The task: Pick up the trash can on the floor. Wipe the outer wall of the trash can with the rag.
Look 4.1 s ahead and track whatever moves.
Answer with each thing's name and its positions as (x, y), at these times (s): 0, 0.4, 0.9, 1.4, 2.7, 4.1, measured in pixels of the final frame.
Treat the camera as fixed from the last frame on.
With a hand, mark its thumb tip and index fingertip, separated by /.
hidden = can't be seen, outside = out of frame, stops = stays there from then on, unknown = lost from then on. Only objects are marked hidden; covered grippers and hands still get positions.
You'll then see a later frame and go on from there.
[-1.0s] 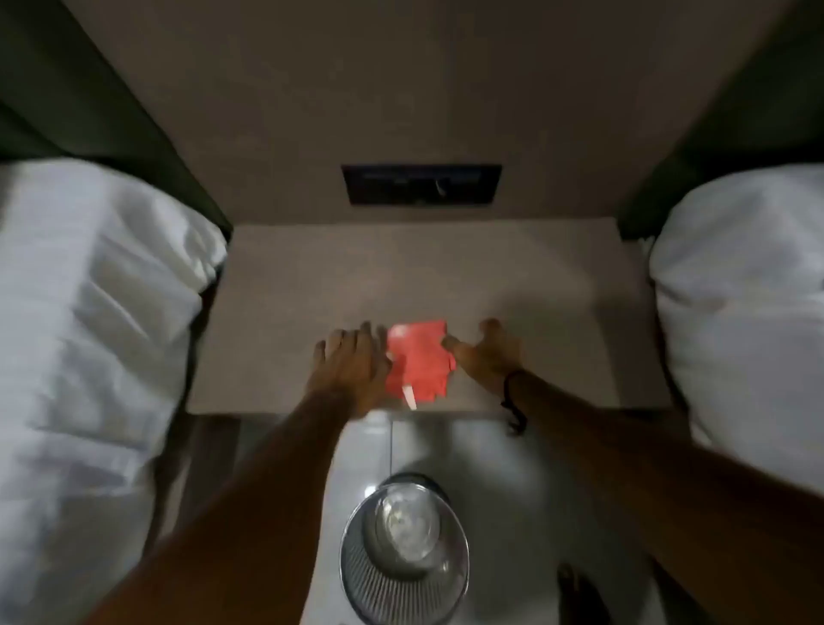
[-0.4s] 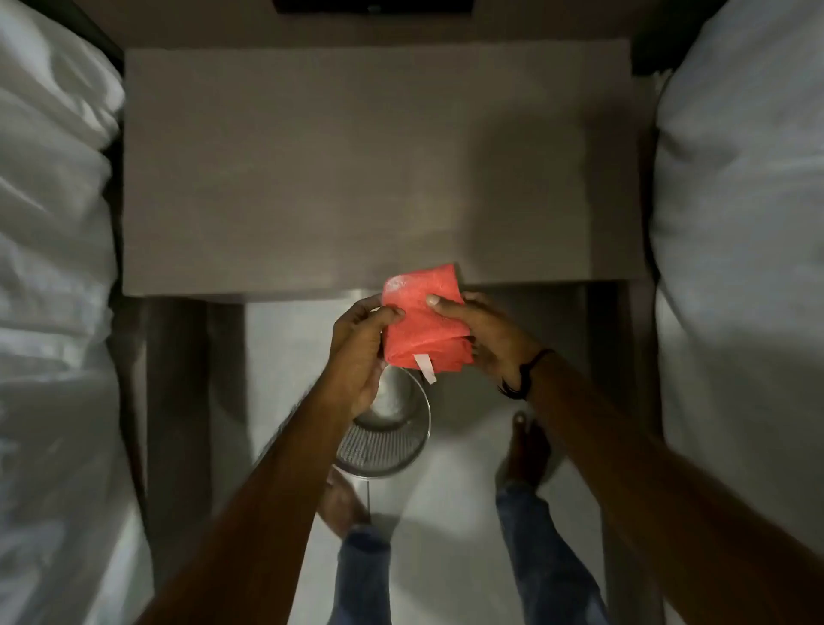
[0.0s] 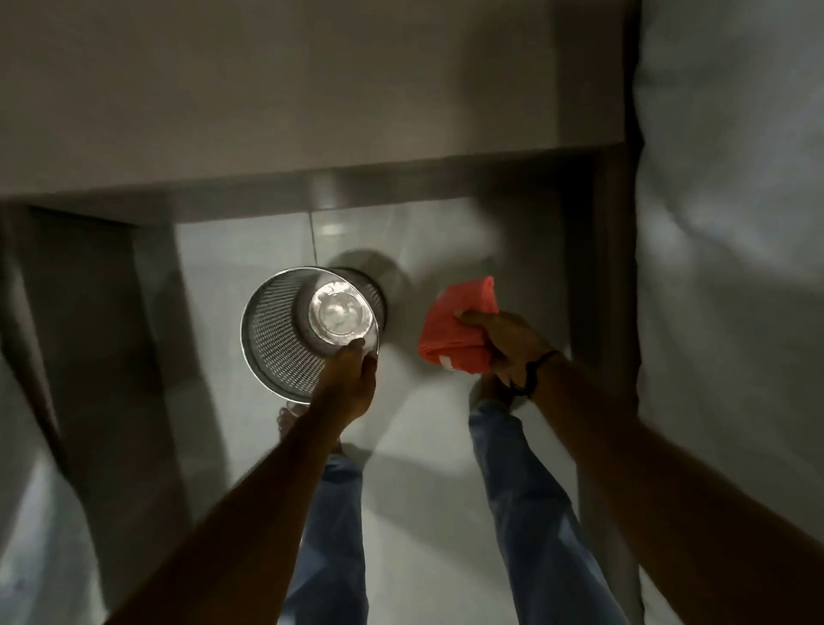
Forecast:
red rag: (458, 326) (457, 343) (323, 352) (301, 370) (301, 380) (300, 385)
perforated metal trash can: (313, 332) (317, 328) (315, 329) (309, 356) (316, 379) (304, 384)
left hand: (368, 355)/(365, 352) (345, 340)/(357, 340) (277, 332)/(290, 318) (207, 336)/(278, 324) (219, 352)/(289, 341) (217, 351)/(287, 338)
right hand: (456, 317)/(457, 314) (458, 340)/(461, 328) (318, 381)/(322, 336) (307, 412)/(300, 363) (304, 418)/(299, 369) (301, 430)/(298, 378)

